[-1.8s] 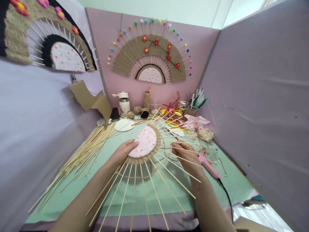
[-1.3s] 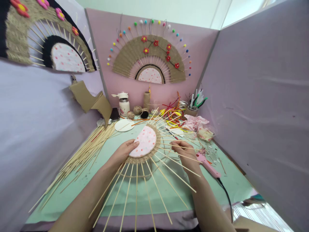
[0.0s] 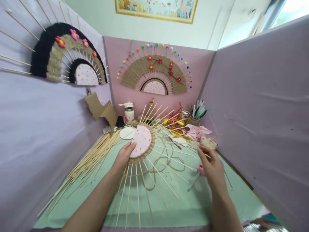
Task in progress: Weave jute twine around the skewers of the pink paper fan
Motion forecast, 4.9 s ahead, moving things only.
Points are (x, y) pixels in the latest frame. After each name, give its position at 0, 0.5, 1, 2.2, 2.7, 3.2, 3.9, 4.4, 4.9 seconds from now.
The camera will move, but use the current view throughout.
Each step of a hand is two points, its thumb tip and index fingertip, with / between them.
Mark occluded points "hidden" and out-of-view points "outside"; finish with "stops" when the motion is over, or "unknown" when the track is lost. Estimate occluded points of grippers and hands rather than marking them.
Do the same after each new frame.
pink paper fan with skewers: (143, 142) (140, 140) (141, 141) (154, 145) (157, 152) stops
pink hot glue gun: (201, 169) (206, 170) (217, 157) (198, 146) (195, 148) (188, 148) (179, 142) (177, 143) (175, 143)
left hand: (138, 143)/(139, 143) (136, 140)/(137, 141) (136, 140)/(140, 142) (149, 144)/(152, 155) (151, 150)/(155, 161) (151, 151)/(157, 160) (156, 161)/(158, 159) stops
right hand: (198, 150)/(198, 147) (205, 174)/(208, 172) (214, 161)/(208, 157) (199, 153)/(187, 149) (197, 154)/(187, 152) (189, 153)/(179, 151) (180, 147)/(170, 146) (177, 147)/(168, 148) (176, 147)/(168, 148)

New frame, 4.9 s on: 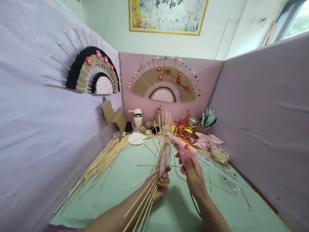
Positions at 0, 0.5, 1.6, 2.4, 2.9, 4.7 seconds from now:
pink paper fan with skewers: (164, 160) (164, 160) (164, 160) (164, 160) (165, 161) (156, 152)
pink hot glue gun: (185, 151) (186, 151) (187, 151) (187, 152) (187, 152) (218, 178)
left hand: (164, 168)/(169, 168) (164, 167)/(168, 168) (165, 168)/(169, 169) (165, 168)/(170, 170) (164, 168)/(170, 170) (153, 151)/(157, 156)
right hand: (186, 155)/(177, 156) (186, 156)/(178, 158) (187, 157)/(179, 157) (187, 157)/(179, 159) (187, 157)/(180, 159) (219, 182)/(220, 181)

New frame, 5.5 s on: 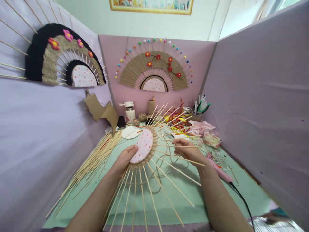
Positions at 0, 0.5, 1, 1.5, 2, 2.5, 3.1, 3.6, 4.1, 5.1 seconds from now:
pink paper fan with skewers: (144, 146) (147, 148) (147, 149) (149, 150) (153, 154) (154, 157) (146, 148) (147, 149) stops
jute twine strand: (167, 158) (173, 161) (176, 163) (177, 163) (178, 165) (177, 166) (173, 164) stops
left hand: (141, 147)/(142, 149) (145, 149)/(144, 151) (144, 148)/(144, 151) (146, 150)/(144, 154) (149, 154)/(149, 156) (151, 156)/(151, 158) (143, 148)/(143, 151) (144, 149)/(144, 152) (146, 151)/(146, 151) (146, 151)/(145, 151)
right hand: (174, 146)/(173, 143) (187, 135)/(187, 134) (197, 133)/(197, 130) (193, 133)/(194, 133) (178, 136)/(180, 137) (179, 134)/(177, 133) (188, 133)/(187, 133) (170, 143)/(169, 142) (169, 144)/(168, 144) (173, 140)/(172, 139)

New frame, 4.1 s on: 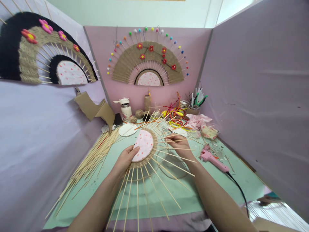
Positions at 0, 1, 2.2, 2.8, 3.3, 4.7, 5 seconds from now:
pink hot glue gun: (213, 159) (213, 159) (213, 159) (209, 155) (236, 144) (201, 154) (200, 154)
left hand: (142, 147)/(142, 148) (142, 147)/(142, 148) (133, 149)/(137, 143) (132, 149)/(137, 143) (133, 148)/(137, 143) (133, 150)/(140, 145) (133, 150)/(140, 145)
right hand: (165, 139)/(164, 139) (169, 135)/(169, 134) (181, 147)/(178, 140) (209, 159)/(211, 158) (234, 149)/(226, 146) (205, 160)/(199, 167) (205, 160)/(199, 167)

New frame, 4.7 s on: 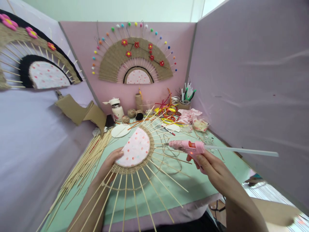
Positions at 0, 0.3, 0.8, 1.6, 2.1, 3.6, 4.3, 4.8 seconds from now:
pink hot glue gun: (191, 148) (190, 148) (189, 148) (189, 149) hidden (209, 155) stops

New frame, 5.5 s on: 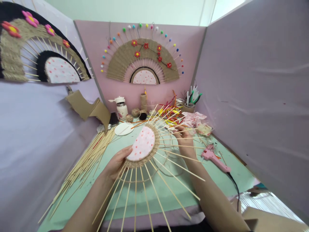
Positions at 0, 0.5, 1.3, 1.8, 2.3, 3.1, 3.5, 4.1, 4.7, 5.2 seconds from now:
pink paper fan with skewers: (143, 145) (144, 142) (148, 145) (143, 146) (136, 143) (126, 139) (133, 143) stops
pink hot glue gun: (214, 159) (214, 159) (214, 159) (214, 159) (214, 159) (215, 151) (215, 143) (210, 123) (211, 124) (204, 129)
left hand: (135, 149)/(141, 143) (135, 147)/(140, 140) (139, 152)/(140, 140) (140, 155)/(142, 143) unknown
right hand: (174, 130)/(174, 127) (156, 146)/(155, 143) (152, 155)/(152, 139) (153, 158)/(148, 151) (197, 148)/(196, 142) (210, 152)/(212, 154) (205, 144)/(193, 141) (205, 125)/(202, 127) (207, 126)/(204, 128) (199, 131)/(196, 130)

